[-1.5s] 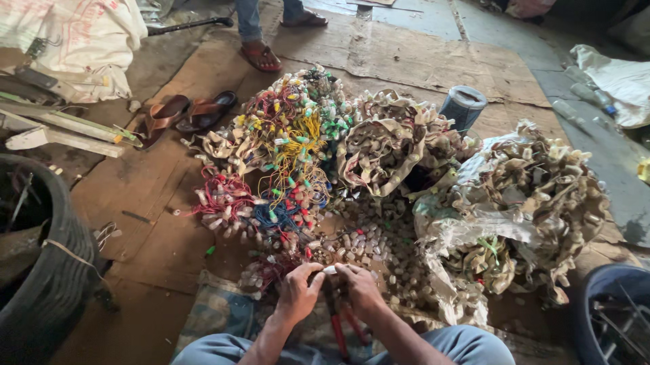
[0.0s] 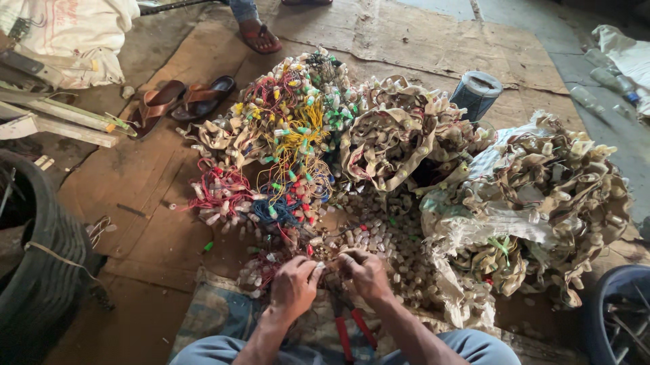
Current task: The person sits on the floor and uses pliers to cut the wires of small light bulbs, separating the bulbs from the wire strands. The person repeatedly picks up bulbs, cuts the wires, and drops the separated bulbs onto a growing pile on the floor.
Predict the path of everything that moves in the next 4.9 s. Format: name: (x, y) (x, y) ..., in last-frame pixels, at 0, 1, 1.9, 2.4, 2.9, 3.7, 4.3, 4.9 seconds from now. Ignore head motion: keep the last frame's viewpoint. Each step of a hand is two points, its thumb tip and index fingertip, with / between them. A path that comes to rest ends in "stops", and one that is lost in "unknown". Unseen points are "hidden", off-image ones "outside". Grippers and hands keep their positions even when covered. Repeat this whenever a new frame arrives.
red-handled pliers: (346, 320) (348, 309) (404, 159) (353, 266) (330, 293) (331, 292) (331, 293) (336, 285)
left hand: (320, 269)/(316, 266) (302, 257)/(301, 253) (298, 254)/(297, 251) (297, 249)/(296, 245) (298, 254)/(299, 251) (301, 257)/(302, 256) (303, 259)/(304, 259) (299, 252)/(304, 250)
right hand: (341, 255)/(336, 257) (354, 323)/(349, 314) (406, 162)/(391, 166) (365, 306)/(356, 286) (345, 331)/(333, 312) (348, 329)/(337, 313) (343, 329)/(338, 314) (332, 300)/(337, 314)

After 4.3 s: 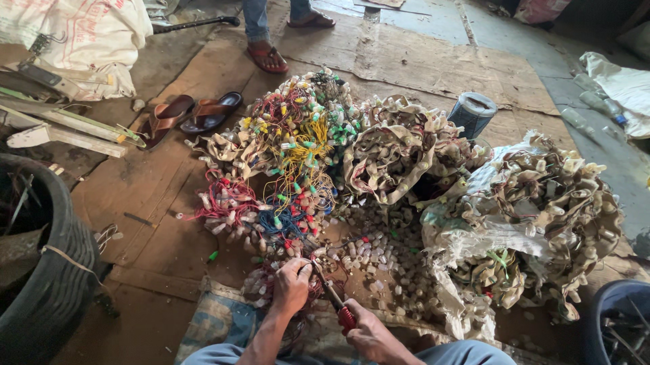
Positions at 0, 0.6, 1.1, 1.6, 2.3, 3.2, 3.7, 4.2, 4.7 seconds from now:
red-handled pliers: (336, 299) (341, 291) (349, 294) (406, 168) (339, 327) (347, 328) stops
left hand: (309, 265)/(310, 266) (304, 259)/(309, 257) (324, 257)/(319, 250) (309, 275)/(310, 273) (315, 269)/(312, 258) (328, 285)/(332, 277) (330, 281)/(330, 275) stops
right hand: (347, 335)/(342, 320) (336, 306)/(341, 321) (347, 303)/(348, 308) (399, 174)/(392, 183) (335, 326)/(340, 327) (341, 284)/(338, 280) (358, 277)/(353, 270) (343, 278)/(338, 280) (347, 272)/(343, 277)

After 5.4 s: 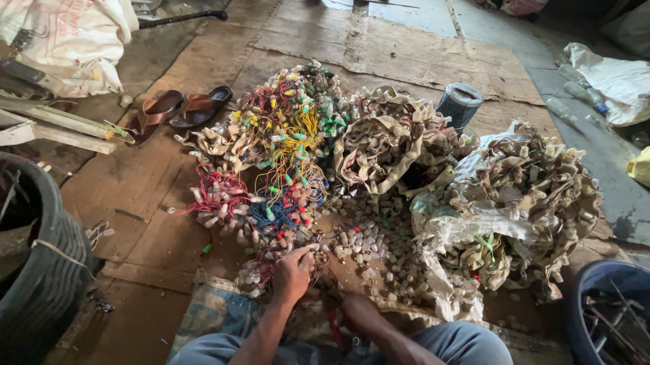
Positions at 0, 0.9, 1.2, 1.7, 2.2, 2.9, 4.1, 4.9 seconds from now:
red-handled pliers: (336, 315) (326, 290) (325, 289) (328, 286) (335, 284) (328, 284) (327, 291) (328, 292)
left hand: (310, 255)/(310, 249) (302, 249)/(301, 246) (304, 250)/(302, 245) (296, 266)/(302, 250) (299, 261)/(307, 253) (303, 257)/(307, 250) (301, 254)/(296, 260) (305, 251)/(309, 249)
right hand: (338, 319)/(345, 321) (330, 318)/(325, 302) (329, 318)/(327, 306) (333, 318)/(333, 304) (338, 306)/(344, 302) (334, 304)/(332, 302) (321, 304)/(319, 304) (324, 303)/(322, 302)

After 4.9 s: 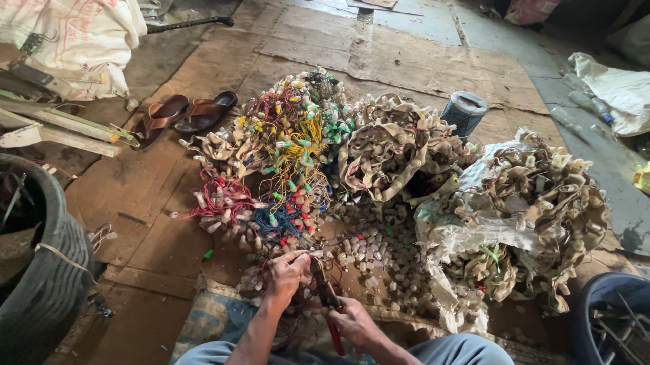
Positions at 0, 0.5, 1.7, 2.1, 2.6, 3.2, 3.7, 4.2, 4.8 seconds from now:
red-handled pliers: (328, 299) (329, 297) (328, 294) (327, 293) (356, 290) (352, 313) (355, 319) (355, 324) (355, 324)
red-wired string of small white bulbs: (284, 284) (284, 284) (284, 282) (286, 285) (285, 284) (287, 283) (283, 264) (281, 263) (293, 258)
left hand: (306, 256)/(310, 254) (301, 252)/(305, 258) (305, 263)/(305, 265) (308, 263)/(310, 268) (292, 248)/(298, 245) (298, 276)/(298, 275) (286, 300)/(297, 270) (264, 256)/(268, 263) (268, 259)/(274, 252)
right hand: (325, 309)/(322, 308) (327, 306)/(325, 305) (329, 315)/(329, 307) (320, 304)/(316, 308) (349, 275)/(347, 286) (345, 305)/(353, 312) (343, 300)/(352, 295) (325, 304)/(326, 289) (334, 283)/(332, 278)

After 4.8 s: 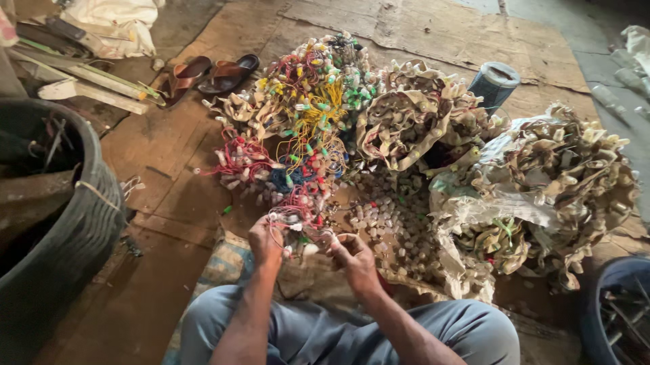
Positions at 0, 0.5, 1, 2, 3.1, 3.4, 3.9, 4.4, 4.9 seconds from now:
red-handled pliers: (355, 288) (355, 288) (355, 288) (355, 288) (355, 288) (357, 282) (344, 263) (330, 262) (328, 261)
left hand: (276, 221)/(281, 215) (331, 246)/(330, 240) (329, 244)/(327, 246) (325, 237)/(324, 245) (328, 243)/(328, 239) (319, 234)/(320, 231) (310, 233)/(312, 228) (303, 222)/(303, 225) (308, 229)/(307, 231)
right hand: (336, 244)/(335, 239) (343, 233)/(339, 241) (340, 243)/(336, 240) (340, 243)/(337, 238) (340, 237)/(335, 234) (358, 274)/(362, 272) (342, 272)/(347, 273) (337, 296)/(331, 282) (337, 292)/(333, 279)

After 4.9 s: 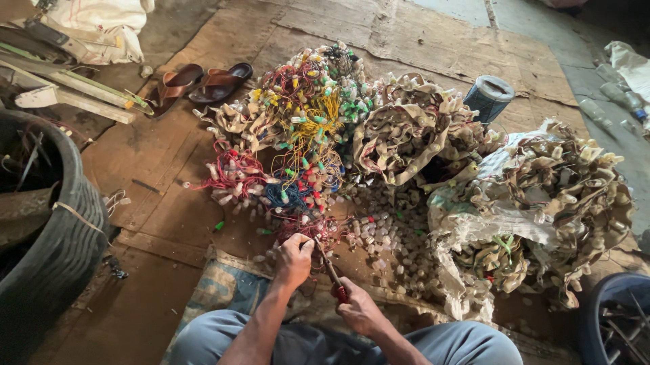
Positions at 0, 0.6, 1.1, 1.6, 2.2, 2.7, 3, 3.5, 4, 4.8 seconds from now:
red-handled pliers: (334, 278) (335, 277) (346, 281) (344, 296) (352, 302) stops
left hand: (311, 241)/(310, 242) (311, 238)/(313, 241) (300, 229)/(304, 229) (285, 232)/(285, 232) (304, 262)/(295, 259) (321, 262)/(319, 259) (325, 267)/(325, 263) (325, 264)/(326, 262) (328, 260)/(327, 260) (330, 259)/(328, 256)
right hand: (341, 307)/(336, 294) (326, 285)/(333, 298) (343, 286)/(344, 297) (343, 297)/(349, 306) (310, 322)/(301, 316) (307, 311)/(300, 309) (332, 271)/(328, 272) (340, 261)/(339, 257) (340, 258)/(335, 260) (349, 256)/(350, 243)

